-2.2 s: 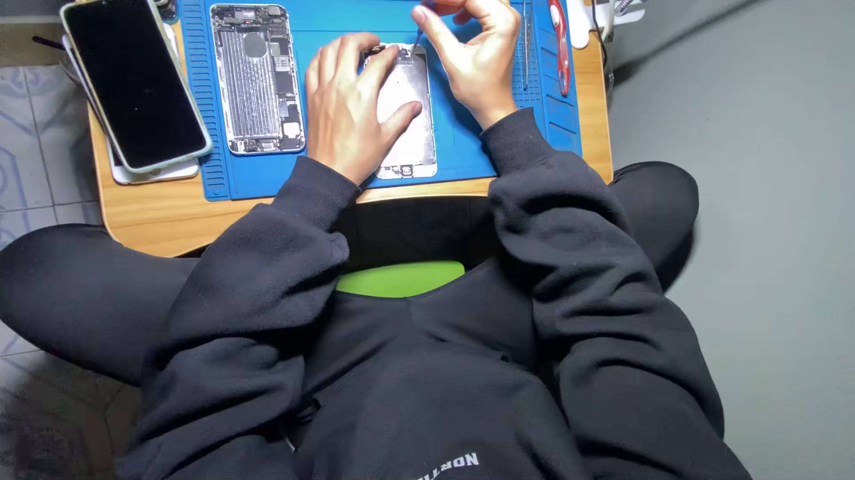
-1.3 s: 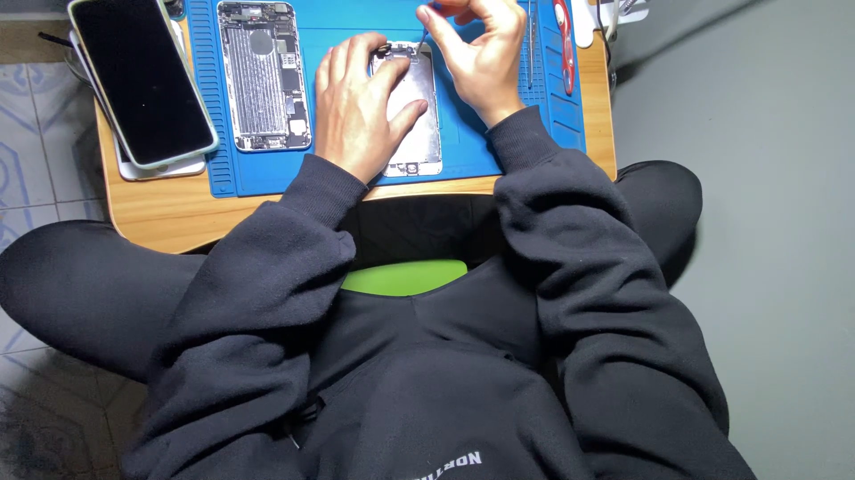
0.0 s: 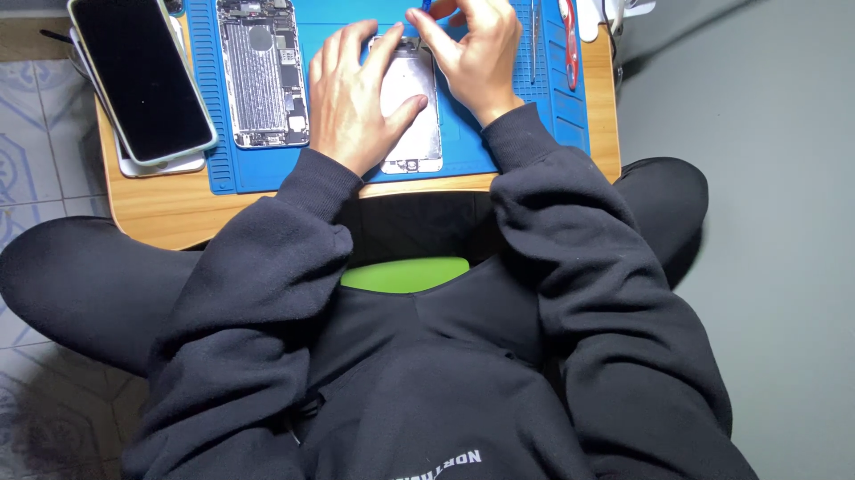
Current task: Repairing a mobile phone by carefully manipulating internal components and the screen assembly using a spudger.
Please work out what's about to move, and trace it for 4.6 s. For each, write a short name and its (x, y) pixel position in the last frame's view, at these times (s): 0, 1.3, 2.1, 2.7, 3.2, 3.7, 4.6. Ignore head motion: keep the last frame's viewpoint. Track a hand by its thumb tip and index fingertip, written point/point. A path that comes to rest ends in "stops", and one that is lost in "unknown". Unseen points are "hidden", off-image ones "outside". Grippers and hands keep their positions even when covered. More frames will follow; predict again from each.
phone screen assembly: (409, 105) (399, 92) (409, 75) (417, 83) (415, 83) stops
small blue screwdriver: (426, 11) (482, 51) (502, 68) (501, 85) (497, 84) stops
left hand: (422, 100)/(398, 28) (395, 59)/outside (386, 78)/(384, 58) (392, 78)/(390, 75) (390, 78)/(388, 73) (392, 73)/(390, 63) (386, 75)/(384, 70)
right hand: (411, 9)/(432, 11) (478, 47)/(459, 35) (447, 60)/(451, 60) (473, 74)/(467, 72) (471, 84)/(467, 81) (465, 85)/(463, 76) (464, 85)/(468, 83)

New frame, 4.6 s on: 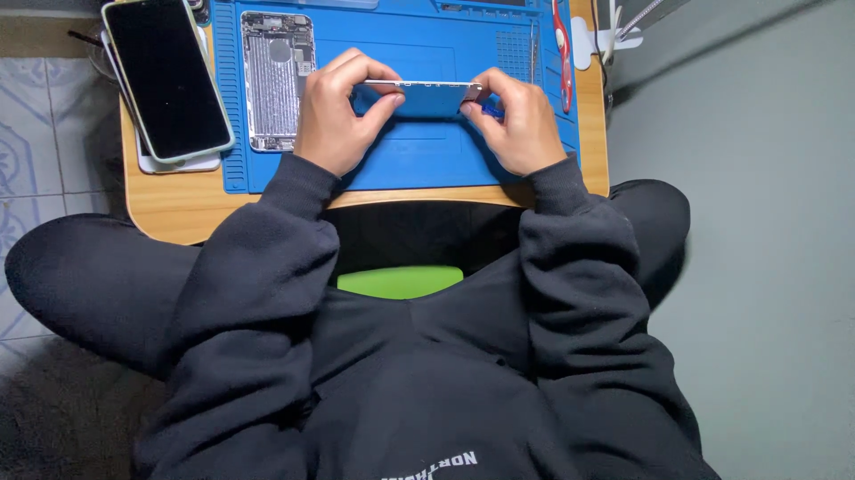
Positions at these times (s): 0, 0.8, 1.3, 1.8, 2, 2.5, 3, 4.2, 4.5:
phone screen assembly: (418, 99) (411, 99) (392, 90) (405, 87) (411, 96) (419, 94) (418, 96) stops
small blue screwdriver: (492, 107) outside outside outside stops
curved metal tweezers: (533, 55) (533, 55) (533, 55) (533, 55) (534, 58) (537, 67) (537, 69) (543, 37) (542, 37)
left hand: (396, 91)/(396, 87) (400, 84)/(394, 92) (399, 84)/(394, 95) (398, 82)/(393, 90) (399, 81)/(394, 87) (411, 81)/(402, 85) (410, 82)/(402, 86) (397, 83)/(396, 98) (403, 86)/(405, 81)
right hand: (467, 104)/(471, 103) outside/(523, 13) outside outside outside (529, 48)/(537, 47) (536, 47)/(526, 53) (526, 39)/(526, 41) (525, 44)/(526, 49)

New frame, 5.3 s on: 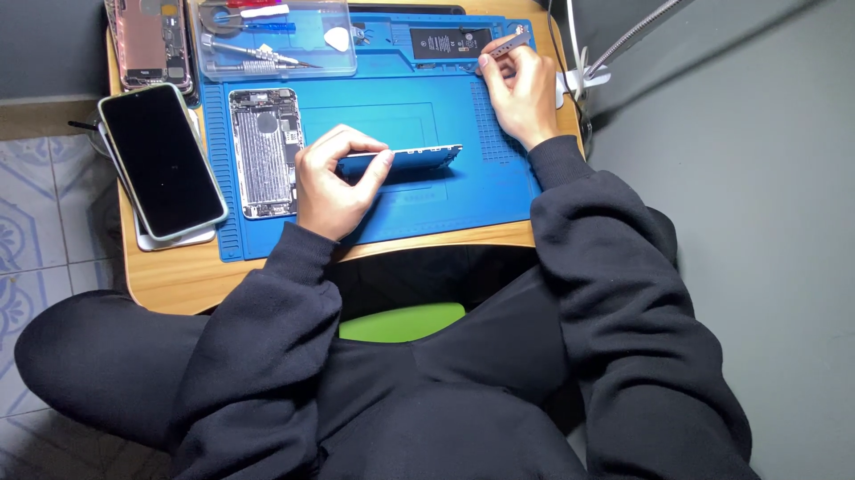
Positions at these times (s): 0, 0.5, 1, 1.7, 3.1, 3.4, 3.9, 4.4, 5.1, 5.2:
curved metal tweezers: (498, 52) (495, 52) (473, 89) (475, 99) (443, 192) (444, 186) (446, 185) (437, 205) (445, 202) (445, 202)
left hand: (388, 149)/(384, 156) (386, 149)/(382, 156) (383, 144)/(385, 144) (389, 154)/(385, 149) (377, 162)/(365, 152) stops
right hand: (484, 55)/(482, 55) (483, 52)/(481, 56) (453, 91)/(450, 94) (460, 96)/(457, 99) (433, 189)/(432, 187) (435, 181)/(433, 183) (434, 182)/(434, 181) (427, 201)/(428, 198) (433, 199)/(432, 196) (435, 197)/(433, 199)

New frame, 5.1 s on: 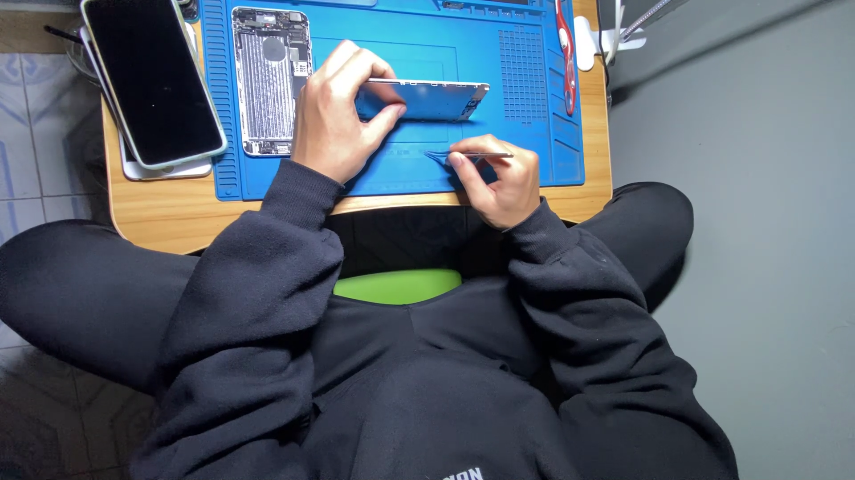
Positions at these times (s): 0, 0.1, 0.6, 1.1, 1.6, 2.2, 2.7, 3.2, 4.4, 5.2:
curved metal tweezers: (472, 156) (472, 156) (471, 160) (479, 140) (486, 135) (481, 149) (482, 152) (480, 153) (462, 107) (462, 107)
left hand: (398, 105)/(386, 91) (397, 105)/(387, 94) (397, 105)/(387, 92) (397, 105)/(388, 94) (397, 103)/(385, 92) (398, 105)/(386, 91) (397, 105)/(387, 92) (398, 104)/(386, 91) (407, 95)/(403, 102) (404, 94)/(403, 99)
right hand: (454, 155)/(453, 152) (456, 153)/(453, 155) (452, 158)/(451, 157) (459, 138)/(457, 146) (469, 132)/(464, 141) (464, 147)/(464, 149) (465, 148)/(465, 150) (464, 149)/(463, 149) (436, 103)/(429, 104) (436, 105)/(430, 104)

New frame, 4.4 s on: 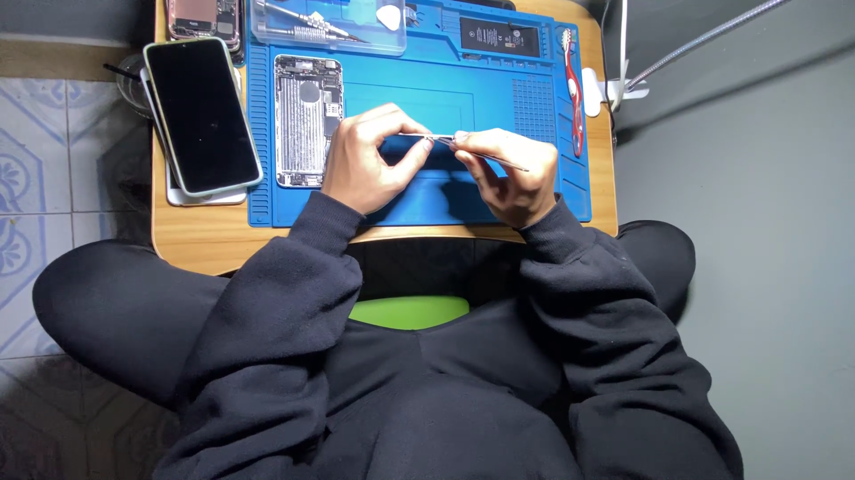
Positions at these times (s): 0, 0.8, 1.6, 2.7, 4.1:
phone screen assembly: (430, 139) (429, 137) (442, 145) (448, 149) (409, 148)
curved metal tweezers: (480, 152) (480, 152) (535, 109) (545, 114) hidden
right hand: (456, 148)/(449, 148) (456, 150)/(451, 148) (520, 104)/(514, 97) (541, 113)/(549, 91) unknown

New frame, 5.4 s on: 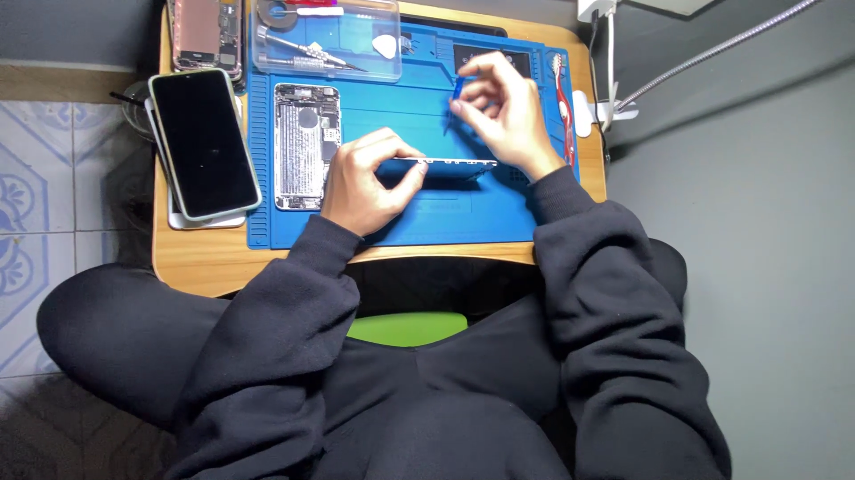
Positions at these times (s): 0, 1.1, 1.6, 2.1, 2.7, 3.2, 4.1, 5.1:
small blue screwdriver: (457, 93) (475, 459) (510, 306) (639, 225) (486, 110) (508, 100) (456, 132) (461, 132)
right hand: (453, 105)/(463, 73) (477, 478)/(466, 467) (515, 311)/(546, 267) (638, 228)/(663, 202) (480, 114)/(491, 93) (483, 105)/(540, 71) (435, 145)/(474, 112) (439, 142)/(485, 108)

